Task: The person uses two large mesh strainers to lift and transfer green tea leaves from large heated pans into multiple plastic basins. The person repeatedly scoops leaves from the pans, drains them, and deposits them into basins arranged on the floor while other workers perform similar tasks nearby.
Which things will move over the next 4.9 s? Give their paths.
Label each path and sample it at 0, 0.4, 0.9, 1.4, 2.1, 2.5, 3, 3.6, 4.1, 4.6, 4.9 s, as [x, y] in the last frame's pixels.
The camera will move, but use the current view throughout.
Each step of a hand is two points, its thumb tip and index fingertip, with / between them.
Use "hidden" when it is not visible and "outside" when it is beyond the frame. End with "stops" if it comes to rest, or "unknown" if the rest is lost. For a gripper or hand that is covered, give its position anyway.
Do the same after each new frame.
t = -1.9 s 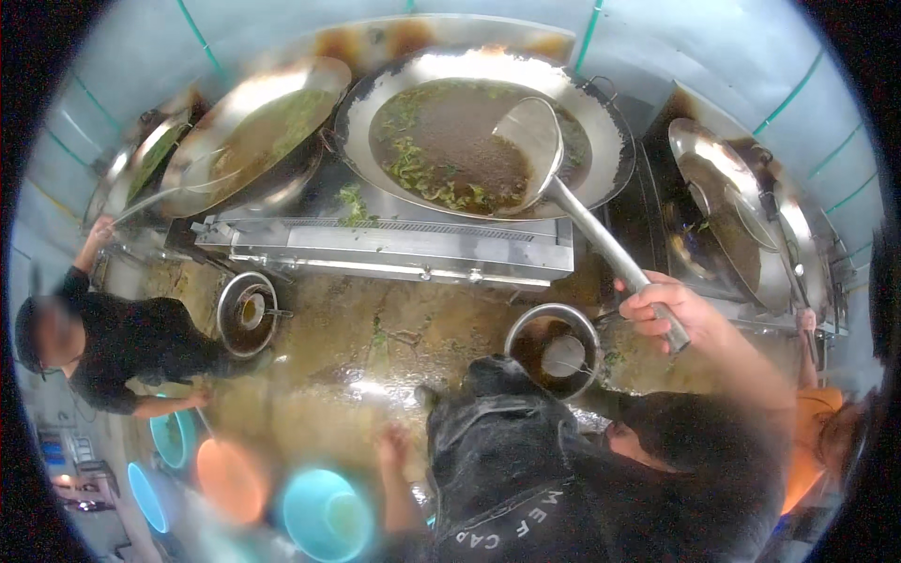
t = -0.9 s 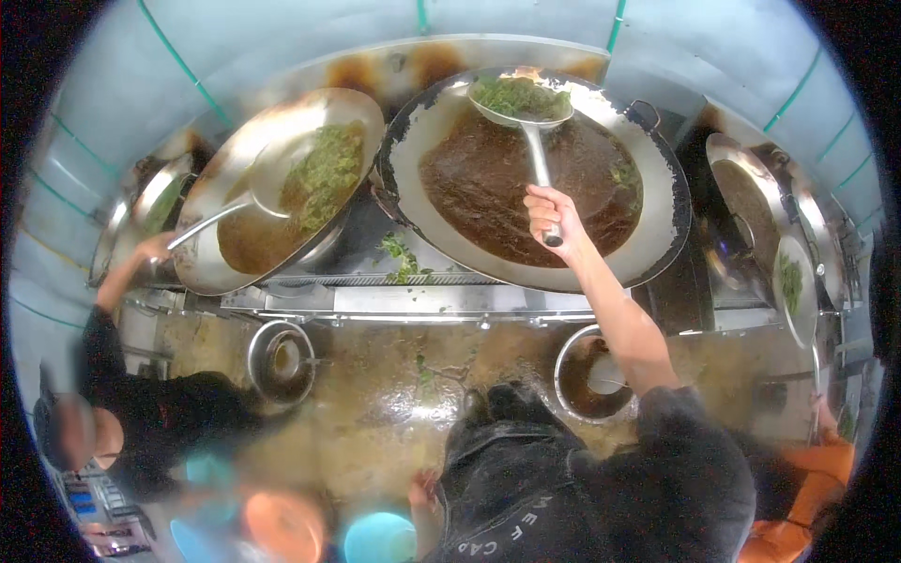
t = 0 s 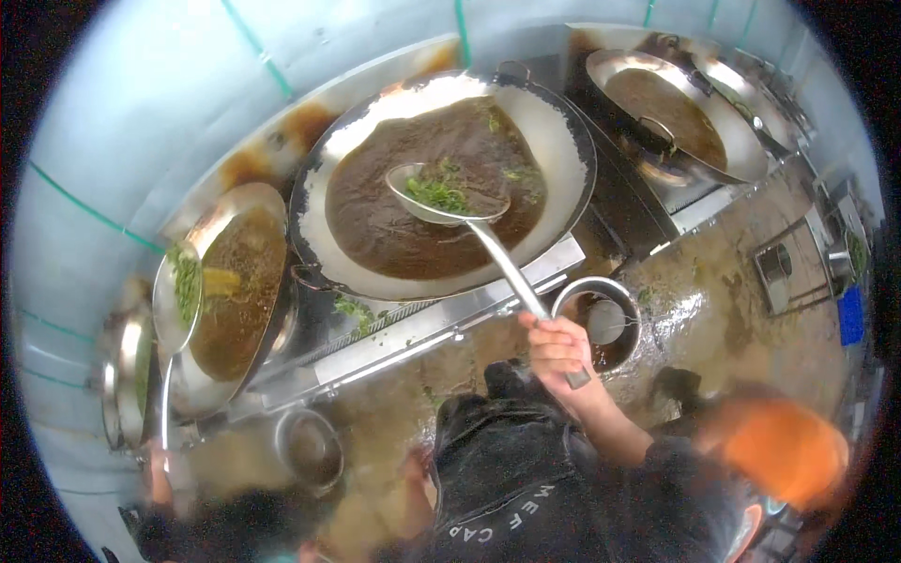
long-handled metal mesh strainer: [453, 201] [501, 171] [462, 130] [462, 129] [488, 142] [474, 131] [496, 137] [523, 174] [631, 337] [634, 533] outside
small scoop of green leaves: [438, 191] [485, 166] [448, 132] [446, 130] [476, 142] [463, 133] [486, 131] [526, 164] [646, 336] [640, 525] outside
left hand: [433, 465]/[439, 458] [435, 463]/[442, 457] [440, 458]/[448, 452] [435, 445]/[443, 440] [437, 448]/[443, 443] [440, 453]/[448, 448] [426, 447]/[433, 442] [424, 408]/[432, 410] [442, 397]/[444, 403] [466, 443]/[463, 444] [516, 462]/[513, 462]
right hand: [550, 320]/[541, 314] [560, 248]/[562, 250] [537, 198]/[539, 198] [585, 266]/[577, 262] [549, 202]/[552, 206] [572, 252]/[558, 247] [575, 277]/[557, 268] [534, 354]/[519, 336] [562, 520]/[555, 501] outside outside

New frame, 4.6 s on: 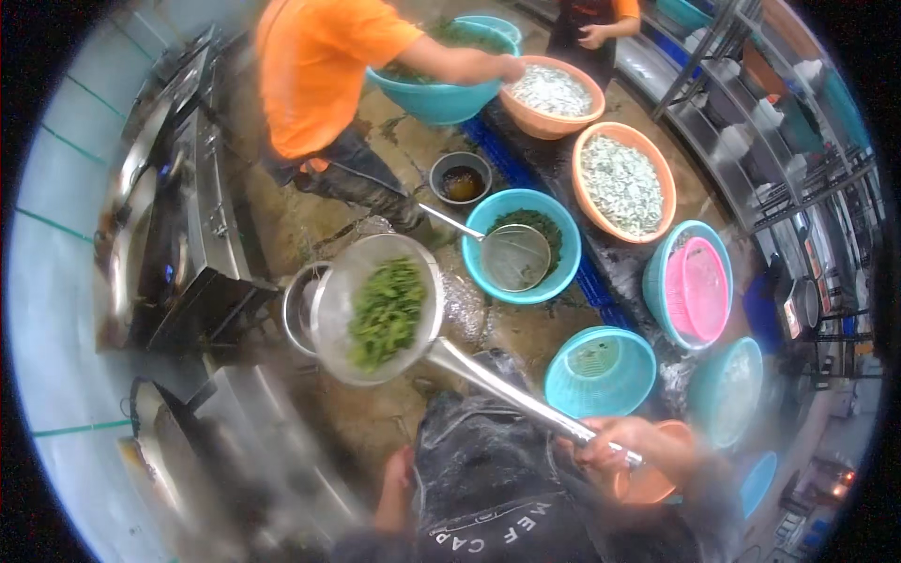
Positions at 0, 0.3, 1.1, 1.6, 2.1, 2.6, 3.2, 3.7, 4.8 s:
long-handled metal mesh strainer: [391, 318] [540, 265] [574, 236] [592, 250] [627, 361] [647, 419] [645, 430] [640, 421] [638, 412]
small scoop of green leaves: [386, 310] [521, 262] [554, 242] [554, 253] [591, 352] [620, 407] [613, 413] stops
left hand: [405, 446]/[412, 445] [416, 398]/[421, 399] [420, 335]/[424, 340] [417, 315]/[423, 321] [465, 312]/[466, 317] [516, 336]/[515, 344] [526, 355]/[523, 356] [531, 320]/[525, 323] [570, 307]/[567, 311]
right hand: [585, 457]/[568, 444] [609, 445]/[600, 430] [590, 416]/[581, 402] [576, 420]/[570, 407] [561, 498]/[560, 486] [564, 518]/[566, 508] [557, 516]/[560, 507] [561, 501]/[563, 493] [547, 461]/[549, 453]

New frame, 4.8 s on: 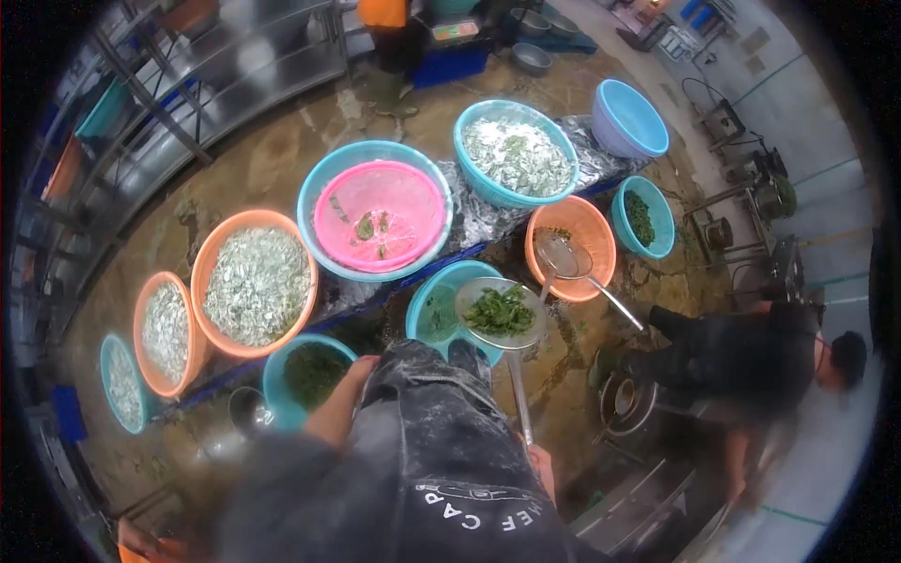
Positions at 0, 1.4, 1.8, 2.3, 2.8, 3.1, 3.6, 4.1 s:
long-handled metal mesh strainer: [504, 320] [477, 353] [408, 387] [317, 410] [326, 413] [314, 447] [287, 562] outside
small scoop of green leaves: [500, 312] [456, 327] [401, 350] [318, 400] [318, 400] [318, 400] hidden hidden
left hand: [377, 358]/[382, 358] [393, 433]/[397, 429] [414, 472]/[422, 468] [418, 483]/[421, 475] [420, 508]/[423, 500] [421, 506]/[419, 495] [413, 506]/[411, 498] [424, 491]/[423, 485]
right hand: [527, 446]/[520, 439] [584, 454]/[574, 445] [549, 439]/[540, 431] [400, 422]/[402, 417] [399, 400]/[405, 398] [326, 430]/[329, 431] [276, 544]/[271, 539] outside

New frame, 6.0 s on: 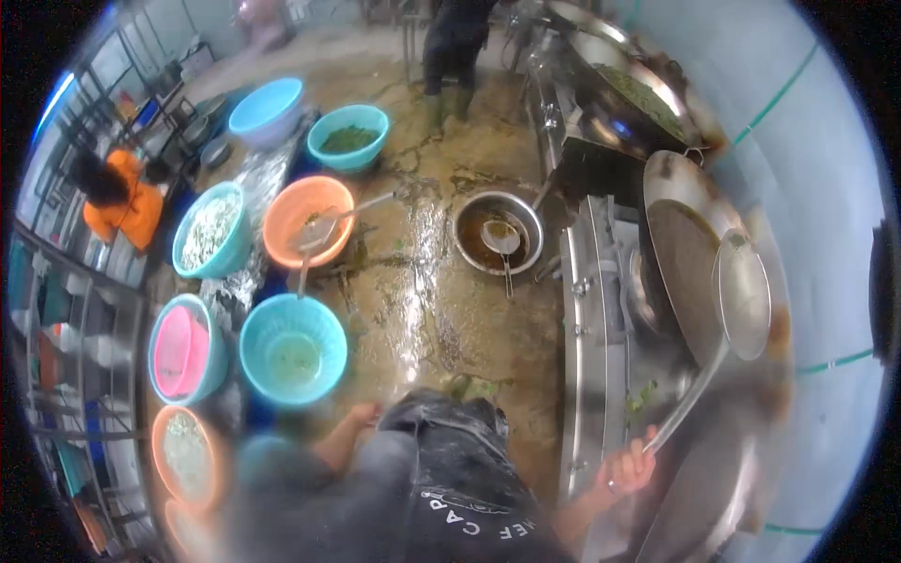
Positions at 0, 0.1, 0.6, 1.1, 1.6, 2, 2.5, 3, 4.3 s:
long-handled metal mesh strainer: [739, 305] [741, 280] [693, 231] [692, 225] [691, 219] [691, 213] [708, 217] [707, 221] [641, 71]
long-handled metal mesh strainer: [314, 236] [314, 236] [314, 236] [316, 238] [314, 209] [424, 148] [578, 113] [632, 90] [605, 27]
left hand: [380, 408]/[385, 411] [382, 368]/[388, 369] [344, 327]/[346, 328] [327, 310]/[321, 313] [328, 273]/[327, 274] [358, 237]/[355, 234] [449, 165]/[445, 161] [499, 98]/[498, 97] [519, 38]/[516, 37]
right hand: [650, 456]/[654, 430] [651, 418]/[655, 392] [640, 335]/[634, 322] [700, 314]/[697, 316] [670, 314]/[669, 323] [631, 281]/[631, 271] [612, 258]/[617, 253] [600, 241]/[606, 237] [621, 87]/[611, 96]

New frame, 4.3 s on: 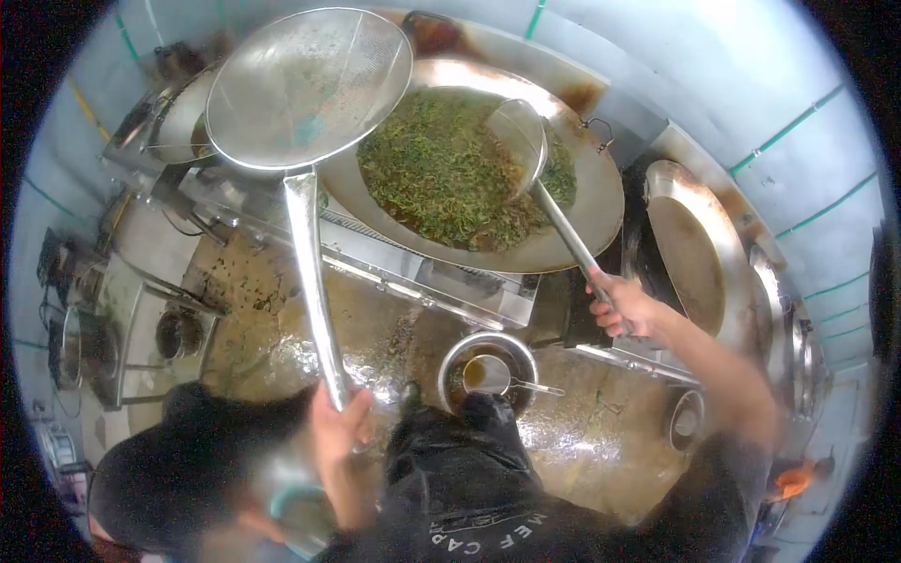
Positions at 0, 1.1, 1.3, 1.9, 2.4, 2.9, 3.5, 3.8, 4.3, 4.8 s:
long-handled metal mesh strainer: [521, 155] [490, 150] [514, 137] [528, 157] [528, 90] [616, 138] [519, 187] [523, 173] [571, 131] [502, 135]
long-handled metal mesh strainer: [308, 101] [291, 96] [325, 120] [461, 167] [430, 161] [408, 163] [386, 161] [387, 164] [388, 168] [422, 162]
large heap of green leaves: [448, 169] [444, 134] [478, 110] [489, 154] [441, 151] [418, 152] [396, 150] [397, 149] [400, 157] [431, 158]
left hand: [368, 392]/[351, 390] [298, 365]/[283, 347] [308, 364]/[295, 342] [368, 379]/[357, 365] [395, 396]/[381, 382] [394, 404]/[380, 393] [396, 395]/[385, 390] [379, 389]/[380, 375] [337, 385]/[333, 368] [340, 370]/[338, 355]
right hand: [597, 271]/[593, 295] [525, 332]/[523, 321] [514, 359]/[513, 347] [551, 400]/[556, 374] [550, 383]/[561, 365] [638, 302]/[638, 306] [581, 281]/[581, 295] [565, 294]/[567, 292] [536, 322]/[539, 311] [524, 371]/[529, 348]

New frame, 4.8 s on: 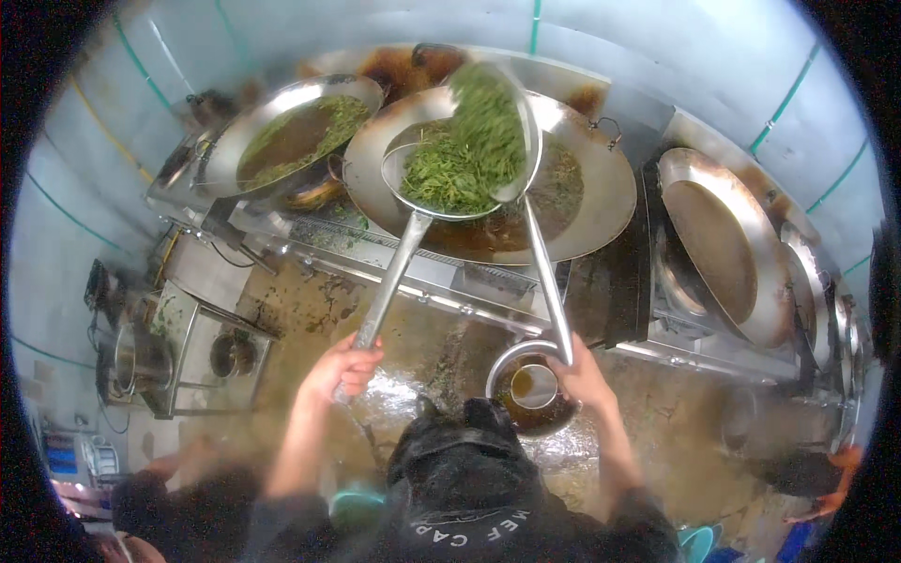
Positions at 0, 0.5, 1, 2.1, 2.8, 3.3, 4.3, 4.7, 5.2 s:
long-handled metal mesh strainer: [510, 144] [442, 177] [590, 115] [491, 118] [525, 102] [538, 89] [572, 180] [503, 192] [506, 127]
long-handled metal mesh strainer: [442, 176] [432, 182] [442, 166] [411, 170] [418, 168] [429, 170] [438, 161] [426, 164] [417, 169]
large heap of green leaves: [450, 172] [434, 169] [449, 157] [416, 159] [423, 157] [434, 161] [445, 149] [431, 152] [423, 158]
left hand: [378, 355]/[377, 344] [396, 365]/[392, 351] [404, 379]/[401, 365] [401, 386]/[394, 374] [387, 376]/[384, 360] [361, 364]/[359, 348] [391, 366]/[389, 353] [407, 380]/[404, 365] [399, 385]/[395, 369]
right hand: [554, 360]/[557, 338] [531, 387]/[541, 363] [621, 312]/[632, 310] [524, 186]/[509, 189] [557, 216]/[556, 213] [534, 323]/[545, 309] [611, 317]/[609, 331] [566, 279]/[551, 281] [536, 189]/[533, 192]

